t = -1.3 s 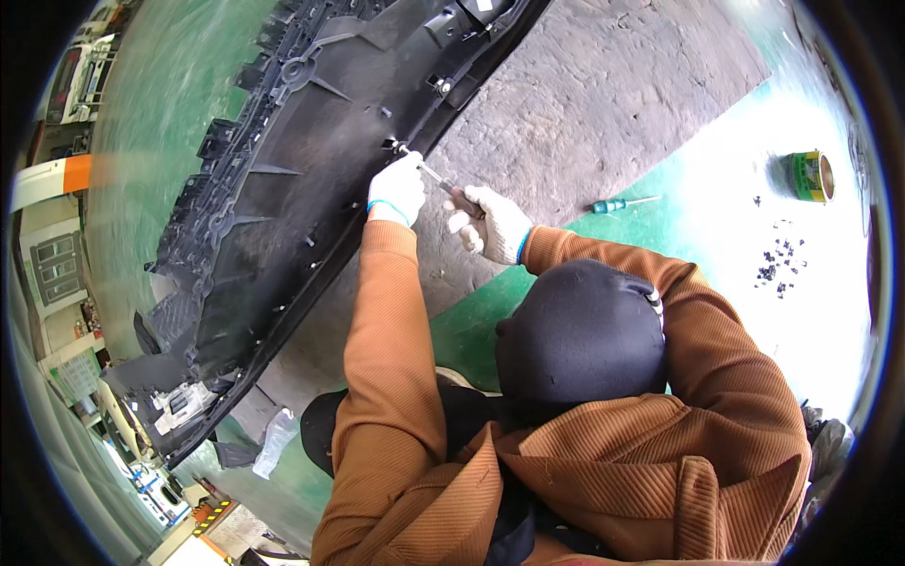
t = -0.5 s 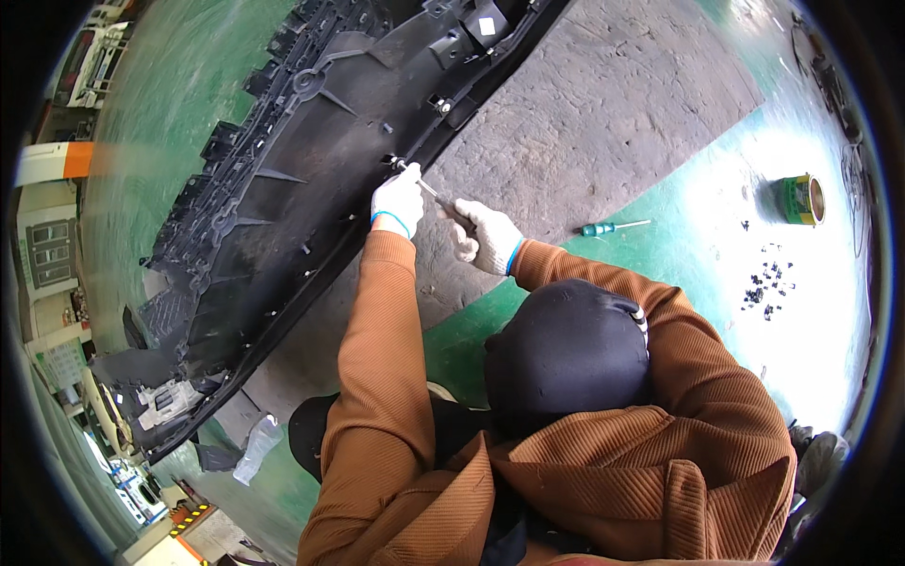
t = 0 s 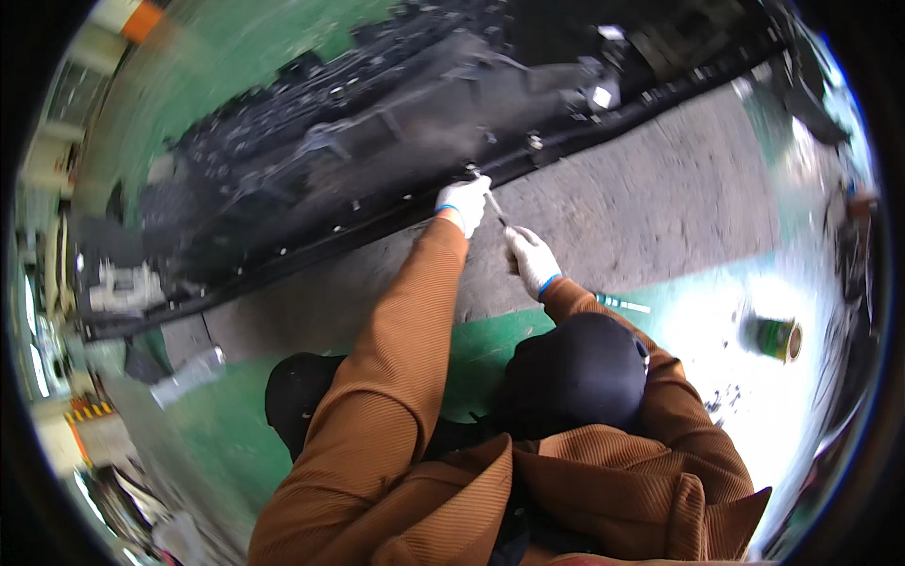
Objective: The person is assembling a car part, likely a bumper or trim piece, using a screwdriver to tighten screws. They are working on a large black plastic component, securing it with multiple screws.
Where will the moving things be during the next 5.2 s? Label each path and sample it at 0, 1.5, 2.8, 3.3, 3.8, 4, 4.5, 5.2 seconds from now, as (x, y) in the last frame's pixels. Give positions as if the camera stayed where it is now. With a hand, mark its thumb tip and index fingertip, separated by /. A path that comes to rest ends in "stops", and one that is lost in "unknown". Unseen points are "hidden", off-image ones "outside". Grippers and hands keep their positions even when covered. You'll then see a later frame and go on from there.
left hand: (468, 189)/(480, 191) (483, 195)/(483, 195) (465, 188)/(475, 185) (475, 181)/(471, 197) (478, 182)/(475, 194) (481, 181)/(472, 191) (481, 179)/(479, 187) (480, 173)/(472, 172)
right hand: (508, 233)/(503, 233) (509, 221)/(509, 213) (514, 230)/(530, 221) (501, 228)/(518, 213) (520, 223)/(504, 235) (520, 228)/(510, 238) (500, 232)/(511, 224) (506, 235)/(517, 225)

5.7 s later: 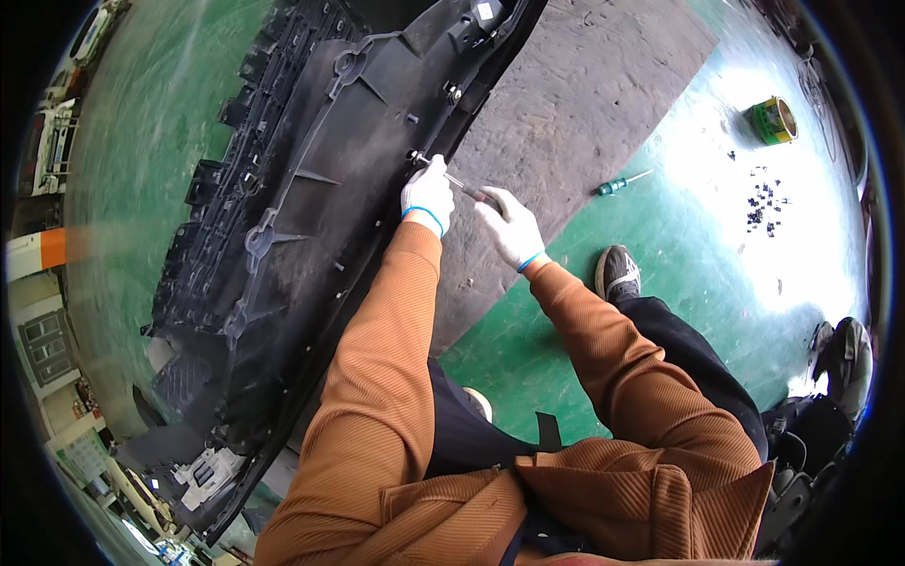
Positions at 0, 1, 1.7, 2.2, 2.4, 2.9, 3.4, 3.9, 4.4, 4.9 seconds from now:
dark-handled socket screwdriver: (464, 188) (466, 180) (475, 178) (482, 186) (450, 244) (439, 258) (456, 271) (453, 271) (440, 261) (436, 260)
small silver screw: hidden hidden hidden hidden hidden (387, 261) (399, 274) (397, 258) (391, 228) (390, 227)
left hand: (436, 158)/(445, 164) (429, 174)/(432, 180) (418, 268)/(419, 261) (379, 269)/(381, 265) (376, 265)/(378, 261) (375, 264)/(369, 254) (392, 275)/(390, 256) (390, 256)/(392, 249) (400, 238)/(401, 233) (406, 241)/(400, 231)
right hand: (481, 205)/(484, 188) (493, 184)/(491, 182) (500, 182)/(487, 192) (505, 192)/(497, 197) (475, 241)/(470, 240) (464, 260)/(459, 256) (487, 257)/(479, 270) (476, 280)/(469, 268) (456, 280)/(454, 268) (451, 279)/(451, 262)

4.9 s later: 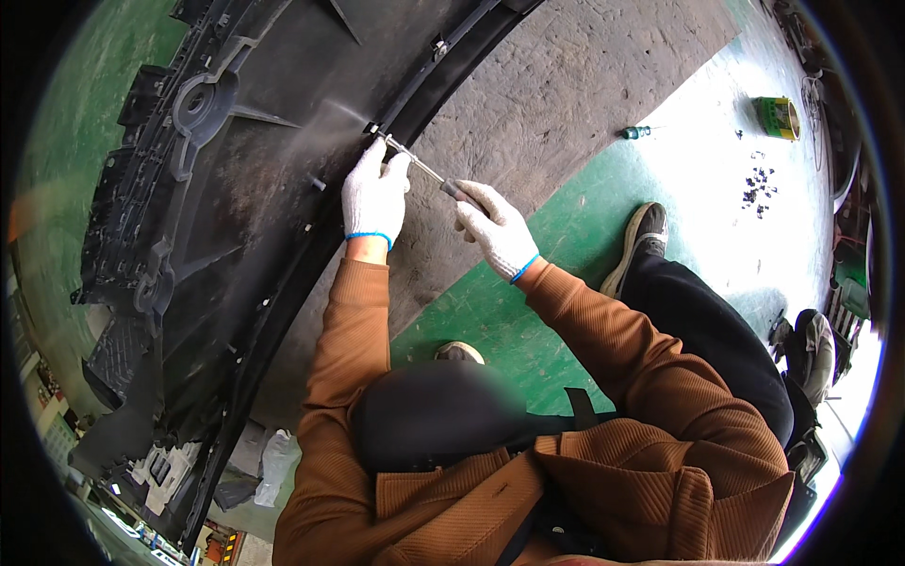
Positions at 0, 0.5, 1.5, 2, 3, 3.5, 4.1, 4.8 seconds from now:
dark-handled socket screwdriver: (443, 183) (438, 185) (427, 165) (407, 150) (409, 145) (411, 138) (456, 165) (460, 173)
left hand: (406, 156)/(395, 144) (398, 159)/(373, 139) (401, 162)/(378, 137) (401, 161)/(380, 137) (383, 150)/(396, 155) (434, 170)/(444, 183) (455, 160)/(462, 167) (465, 157)/(463, 165)
right hand: (462, 208)/(458, 188) (450, 213)/(450, 187) (425, 168)/(414, 139) (410, 156)/(390, 119) (407, 154)/(394, 121) (407, 144)/(412, 127) (496, 168)/(473, 173) (489, 181)/(477, 173)

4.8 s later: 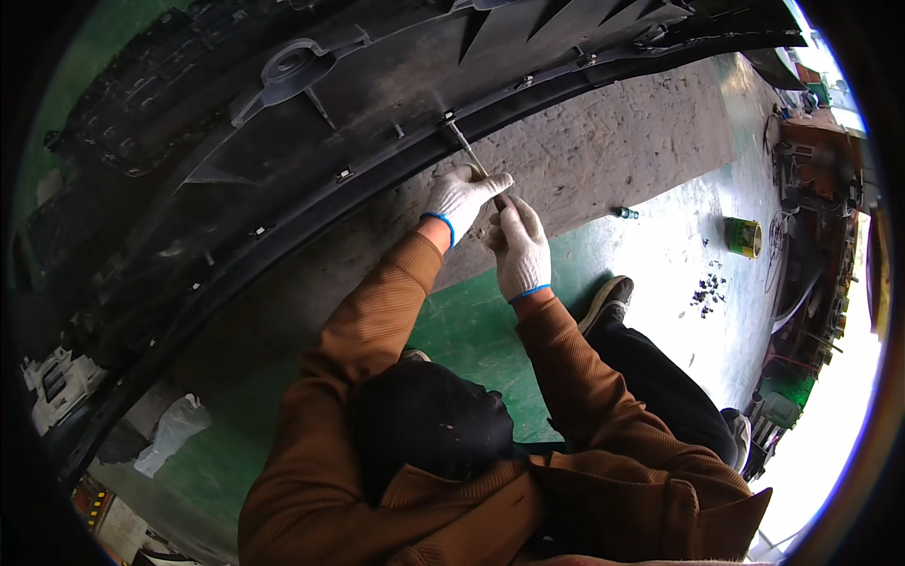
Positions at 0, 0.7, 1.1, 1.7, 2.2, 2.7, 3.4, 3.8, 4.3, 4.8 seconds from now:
dark-handled socket screwdriver: (492, 190) (499, 193) (489, 191) (488, 190) (493, 185) (436, 248) (426, 247) (398, 241) (387, 239) (387, 240)
small silver screw: hidden hidden hidden hidden hidden (370, 223) (356, 216) (356, 182) (347, 179) (349, 181)
left hand: (503, 178)/(495, 185) (509, 176)/(504, 186) (498, 174)/(492, 188) (497, 167)/(494, 181) (432, 198)/(445, 192) (353, 217)/(364, 211) (345, 214)/(356, 207) (350, 181)/(393, 207) (332, 179)/(381, 198) (329, 178)/(370, 195)
right hand: (518, 205)/(503, 197) (529, 212)/(507, 207) (516, 202)/(491, 199) (509, 204)/(487, 198) (509, 208)/(497, 197) (462, 263)/(456, 257) (449, 261)/(445, 262) (410, 268)/(408, 251) (395, 264)/(396, 248) (394, 264)/(397, 246)

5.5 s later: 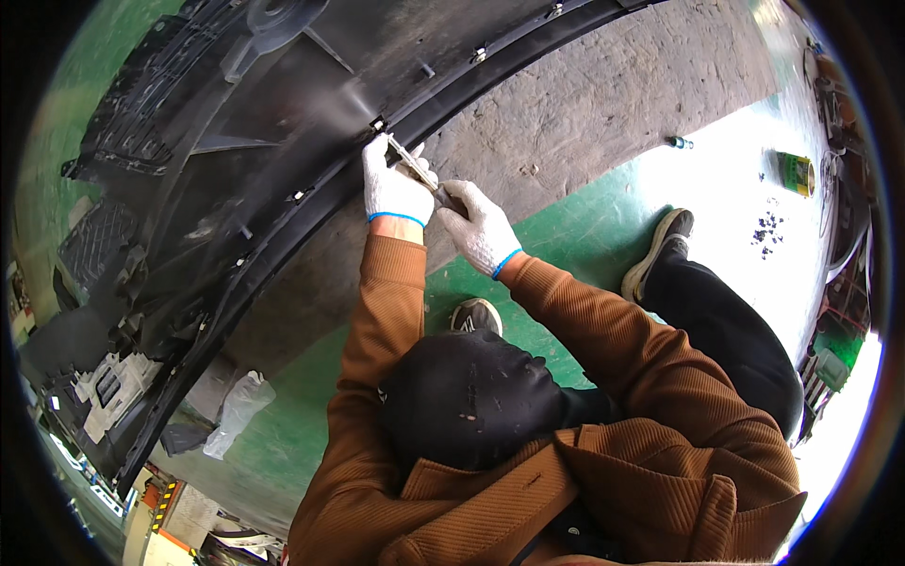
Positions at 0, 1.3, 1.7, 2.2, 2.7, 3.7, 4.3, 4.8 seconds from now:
dark-handled socket screwdriver: (436, 188) (427, 201) (429, 205) (433, 198) (401, 193) (403, 183) (439, 167) (422, 172)
small silver screw: (387, 136) (379, 132) (378, 133) (379, 130) (370, 134) (367, 130) (384, 124) (373, 131)
left hand: (378, 134)/(416, 144) (427, 190)/(427, 184) (433, 190)/(430, 187) (433, 185)/(439, 176) (401, 178)/(410, 166) (421, 173)/(421, 185) (435, 146)/(444, 164) (422, 143)/(428, 161)
right hand: (443, 213)/(447, 188) (457, 209)/(436, 211) (465, 207)/(437, 207) (443, 218)/(433, 211) (412, 213)/(406, 217) (424, 200)/(416, 204) (450, 202)/(454, 182) (432, 204)/(439, 182)

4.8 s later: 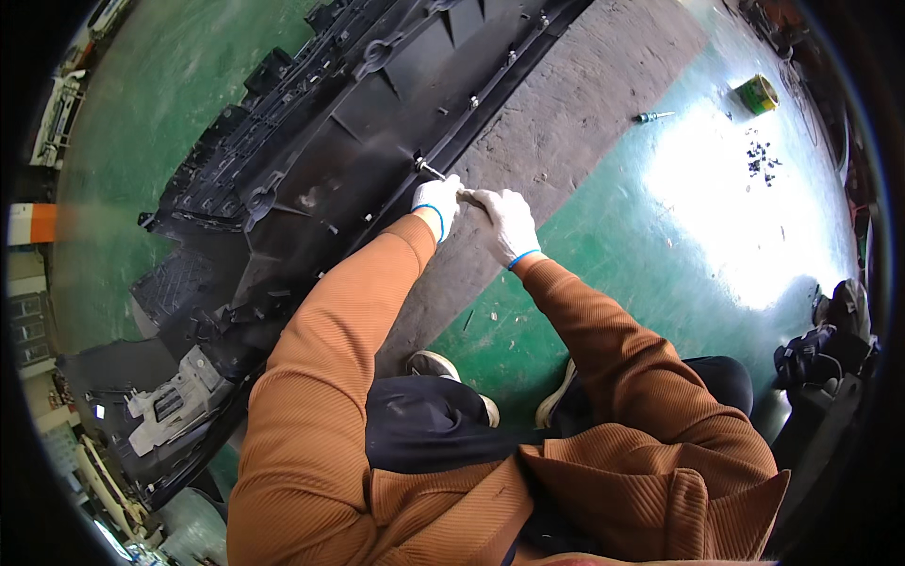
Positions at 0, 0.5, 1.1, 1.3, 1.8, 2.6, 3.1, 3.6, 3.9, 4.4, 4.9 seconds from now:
dark-handled socket screwdriver: (462, 191) (459, 189) (457, 190) (465, 193) (464, 186) (458, 198) (461, 195) (462, 188) (464, 190) (453, 254) (451, 254)
left hand: (457, 175)/(465, 188) (422, 201)/(405, 194) (416, 212)/(400, 195) (418, 211)/(402, 193) (424, 202)/(414, 194) (457, 188)/(455, 197) (466, 181)/(459, 199) (405, 275)/(411, 268) (400, 291)/(416, 281) (377, 260)/(390, 254) (383, 250)/(390, 249)
right hand: (476, 205)/(477, 190) (471, 203)/(470, 188) (474, 201)/(470, 202) (487, 194)/(480, 189) (489, 190)/(484, 190) (471, 202)/(461, 207) (478, 201)/(471, 203) (485, 190)/(468, 199) (478, 200)/(474, 196) (478, 253)/(465, 253) (471, 259)/(457, 251)

